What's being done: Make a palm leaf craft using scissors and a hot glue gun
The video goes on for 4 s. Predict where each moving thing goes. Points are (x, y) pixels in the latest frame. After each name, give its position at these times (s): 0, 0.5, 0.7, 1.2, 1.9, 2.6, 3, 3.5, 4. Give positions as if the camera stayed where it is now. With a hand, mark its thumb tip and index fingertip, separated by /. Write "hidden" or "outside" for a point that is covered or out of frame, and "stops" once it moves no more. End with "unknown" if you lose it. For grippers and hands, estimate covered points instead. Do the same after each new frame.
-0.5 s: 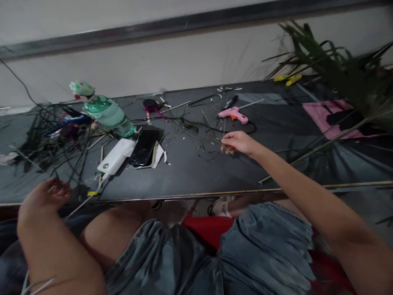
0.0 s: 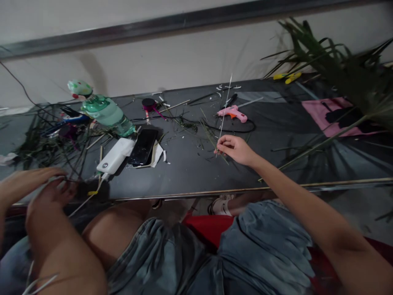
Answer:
thin pale palm rib stick: (225, 111) (221, 96) (222, 92) (209, 104) (216, 128) (215, 133) (210, 134) (212, 130) (220, 122)
right hand: (216, 147)/(218, 148) (212, 141)/(215, 142) (210, 137)/(213, 138) (209, 121)/(208, 119) (195, 117)/(200, 119) (199, 123)/(202, 125) (196, 122)/(203, 125) (216, 110)/(209, 118) (220, 105)/(223, 103)

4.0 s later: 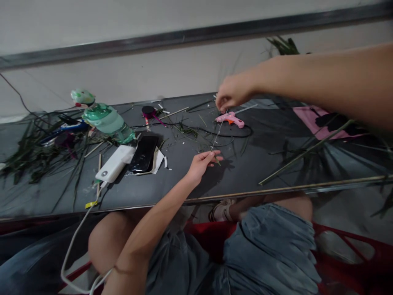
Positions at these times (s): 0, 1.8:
thin pale palm rib stick: (220, 128) (201, 120)
left hand: (217, 151)/(220, 153) (204, 146)/(203, 144)
right hand: (220, 112)/(222, 110) (212, 145)/(211, 148)

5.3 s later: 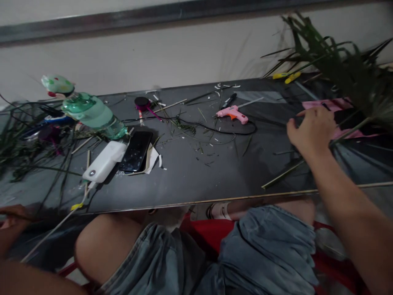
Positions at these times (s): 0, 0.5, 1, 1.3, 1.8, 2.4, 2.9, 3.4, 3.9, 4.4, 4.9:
thin pale palm rib stick: hidden hidden hidden hidden hidden hidden hidden hidden (182, 122) (186, 139) (185, 135)
long green palm leaf strip: hidden hidden hidden (200, 149) (201, 159) (209, 163) (233, 140) (277, 127) hidden hidden hidden
narrow green palm leaf strip: hidden hidden hidden hidden hidden hidden (98, 165) (95, 164) (230, 76) (175, 127) (178, 129)
right hand: (291, 121)/(298, 117) (280, 133)/(281, 133) (225, 150)/(223, 151) (197, 157)/(197, 158) (217, 147)/(215, 148) (237, 156)/(230, 147) (249, 144)/(248, 145) (289, 127)/(298, 128) (201, 165)/(200, 166) (202, 168)/(200, 170) (208, 166)/(204, 178)

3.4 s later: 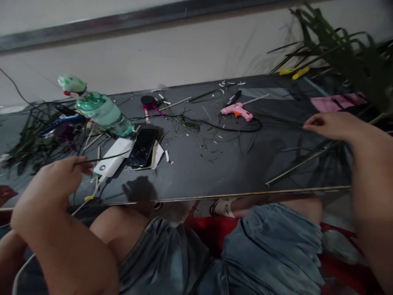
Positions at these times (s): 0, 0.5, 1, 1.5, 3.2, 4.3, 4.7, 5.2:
pink hot glue gun: (236, 110) (236, 110) (236, 110) (236, 110) hidden hidden (277, 47) (237, 119)
thin pale palm rib stick: hidden (186, 118) (191, 135) (189, 131) (202, 144) stops
long green palm leaf strip: (284, 124) hidden hidden hidden hidden (275, 132) stops
narrow green palm leaf strip: (106, 158) (234, 72) (180, 123) (183, 126) (176, 145) stops
left hand: (81, 164)/(92, 162) (196, 127)/(197, 143) (193, 128)/(201, 134) (194, 132)/(198, 141) (211, 183)/(209, 176) (205, 148)/(207, 143) (209, 141)/(210, 144) (203, 161)/(202, 160)
right hand: (296, 123)/(306, 125) (205, 160)/(205, 161) (206, 163)/(204, 166) (212, 161)/(208, 174) unknown

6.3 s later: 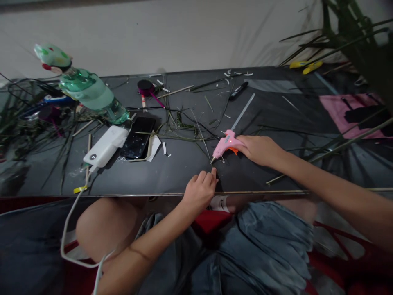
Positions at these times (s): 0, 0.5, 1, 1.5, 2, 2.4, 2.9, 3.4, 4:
right hand: (234, 145)/(236, 144) (234, 146)/(238, 144) (233, 144)/(238, 141) (232, 142)/(238, 139) (234, 143)/(238, 139) (235, 143)/(244, 142) stops

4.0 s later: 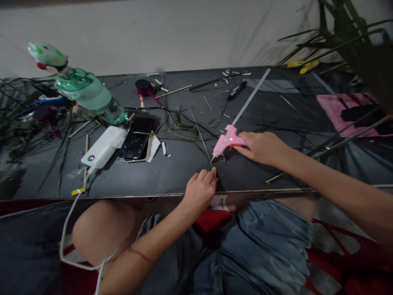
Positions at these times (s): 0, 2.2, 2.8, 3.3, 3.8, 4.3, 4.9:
pink hot glue gun: (228, 139) (236, 87) stops
short thin green leaf sliver: hidden (281, 78) (325, 23) (241, 133) (212, 146) (205, 151) (207, 156)
left hand: (215, 177)/(215, 169) (214, 178)/(214, 169) (213, 181)/(217, 172) (213, 186)/(218, 178) (211, 141)/(212, 144) (195, 141)/(196, 142) (198, 145)/(198, 148)
right hand: (235, 147)/(241, 141) (289, 74)/(284, 97) (326, 13)/(327, 21) (243, 124)/(244, 125) (206, 152)/(209, 154) (211, 155)/(212, 162) (213, 166)/(218, 154)

